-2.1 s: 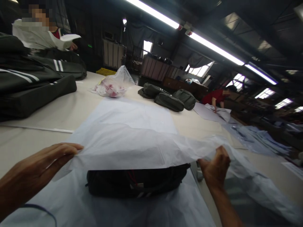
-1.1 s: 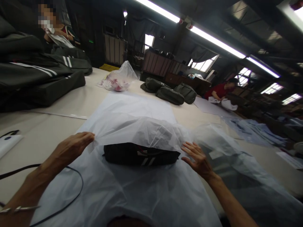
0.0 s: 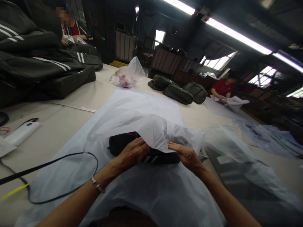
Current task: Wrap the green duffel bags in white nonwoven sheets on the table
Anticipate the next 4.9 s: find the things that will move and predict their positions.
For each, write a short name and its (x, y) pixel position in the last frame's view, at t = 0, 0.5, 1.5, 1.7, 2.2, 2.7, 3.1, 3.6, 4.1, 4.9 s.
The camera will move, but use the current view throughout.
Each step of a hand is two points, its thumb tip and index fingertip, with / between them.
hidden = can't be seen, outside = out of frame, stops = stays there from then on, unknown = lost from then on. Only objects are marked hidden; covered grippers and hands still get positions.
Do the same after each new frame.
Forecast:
white nonwoven sheet: (149, 131) (147, 128) (149, 126) (149, 126) (148, 127) (154, 138) (153, 136) (140, 174) (136, 181) (137, 184)
white hang tag with red string: (145, 150) (145, 150) (144, 147) (136, 153) (130, 154) stops
left hand: (147, 152)/(152, 148) (129, 139)/(131, 130) (141, 142)/(141, 145) (136, 148)/(134, 151) (134, 183)/(137, 175) (168, 140)/(176, 139) (163, 152)/(174, 148) stops
right hand: (176, 152)/(168, 148) (175, 145)/(171, 142) (174, 143)/(170, 140) (173, 144)/(170, 140) (173, 149)/(166, 144) (172, 155)/(165, 149) (178, 200)/(174, 193) outside outside outside

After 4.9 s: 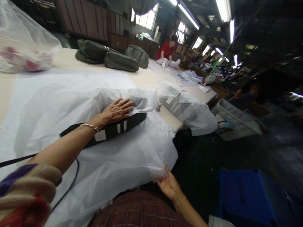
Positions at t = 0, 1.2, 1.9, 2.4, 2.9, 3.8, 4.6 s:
white nonwoven sheet: (118, 148) (112, 104) (105, 102) (101, 122) (95, 113) (103, 109) (106, 110)
left hand: (128, 115)/(134, 108) (115, 84)/(121, 88) (115, 122)/(112, 98) (78, 145)/(85, 142) (27, 106)/(27, 107) (125, 105)/(127, 98) (119, 91)/(117, 91)
right hand: (163, 167)/(162, 167) (128, 84)/(128, 90) (125, 86)/(126, 92) (127, 91)/(127, 92) (127, 90)/(127, 92) (128, 87)/(126, 90) (130, 89)/(128, 89)

